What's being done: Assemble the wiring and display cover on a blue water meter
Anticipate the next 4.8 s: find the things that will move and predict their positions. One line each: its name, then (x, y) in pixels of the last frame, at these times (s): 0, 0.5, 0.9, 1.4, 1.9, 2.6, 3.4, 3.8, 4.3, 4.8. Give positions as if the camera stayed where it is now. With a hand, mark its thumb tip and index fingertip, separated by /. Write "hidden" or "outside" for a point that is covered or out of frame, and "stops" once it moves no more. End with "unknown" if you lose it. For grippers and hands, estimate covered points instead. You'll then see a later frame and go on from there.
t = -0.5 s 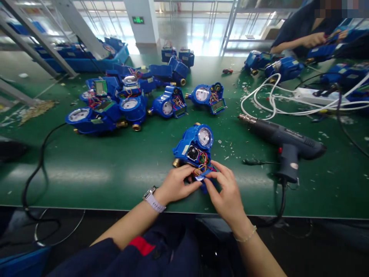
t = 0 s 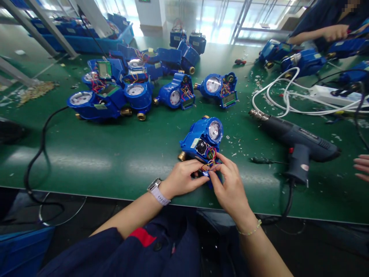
left hand: (209, 177)/(209, 172) (210, 178)/(210, 173) (210, 180)/(211, 173) (210, 179)/(210, 173) (210, 180)/(212, 172) (209, 174)/(210, 174) (208, 172)/(205, 175) (206, 169)/(202, 172) (204, 163)/(198, 169) (203, 170)/(201, 172)
right hand: (213, 171)/(211, 173) (215, 171)/(214, 175) (216, 172)/(216, 176) (215, 174)/(215, 173) (217, 173)/(215, 174) (219, 172)/(219, 170) (210, 168)/(210, 170) (205, 174)/(206, 171) stops

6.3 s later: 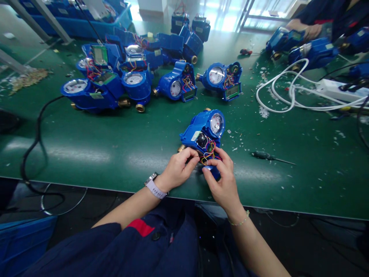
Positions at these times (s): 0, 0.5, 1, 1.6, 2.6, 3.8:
left hand: (198, 158)/(197, 162) (202, 164)/(201, 166) (189, 146)/(189, 152) (204, 166)/(204, 165) (206, 163)/(204, 167) (209, 169)/(206, 166)
right hand: (205, 168)/(205, 165) (206, 168)/(206, 165) (206, 168)/(206, 165) (210, 168)/(209, 162) (212, 169)/(222, 156) (216, 170)/(215, 166)

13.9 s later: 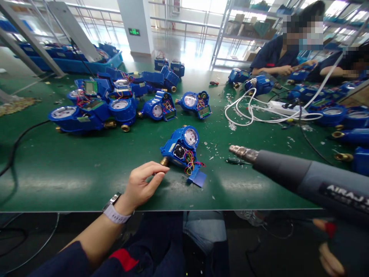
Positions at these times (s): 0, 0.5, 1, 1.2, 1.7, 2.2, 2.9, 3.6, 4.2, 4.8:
blue display cover: (198, 177) (198, 175) (200, 172) (202, 172) (198, 169) (198, 166) stops
dark gray heat gun: hidden (304, 159) (278, 146) (266, 140) stops
left hand: (163, 173)/(168, 173) (190, 182)/(187, 173) (192, 177)/(187, 178) (190, 173)/(187, 178) (185, 169)/(186, 175) (186, 168)/(183, 178) (185, 169)/(183, 178) (185, 169)/(182, 178) (184, 168)/(184, 177) (185, 169)/(184, 175)

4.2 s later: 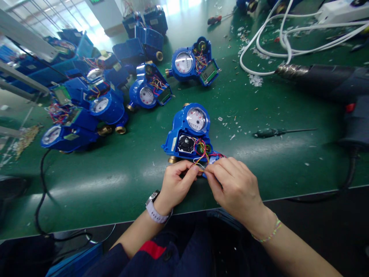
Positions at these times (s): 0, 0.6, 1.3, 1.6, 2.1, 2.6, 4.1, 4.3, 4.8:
left hand: (198, 166)/(200, 176) (200, 166)/(200, 173) (202, 167)/(203, 167) (200, 162)/(202, 174) (200, 164)/(205, 174) (201, 164)/(202, 171) (202, 167)/(199, 172) stops

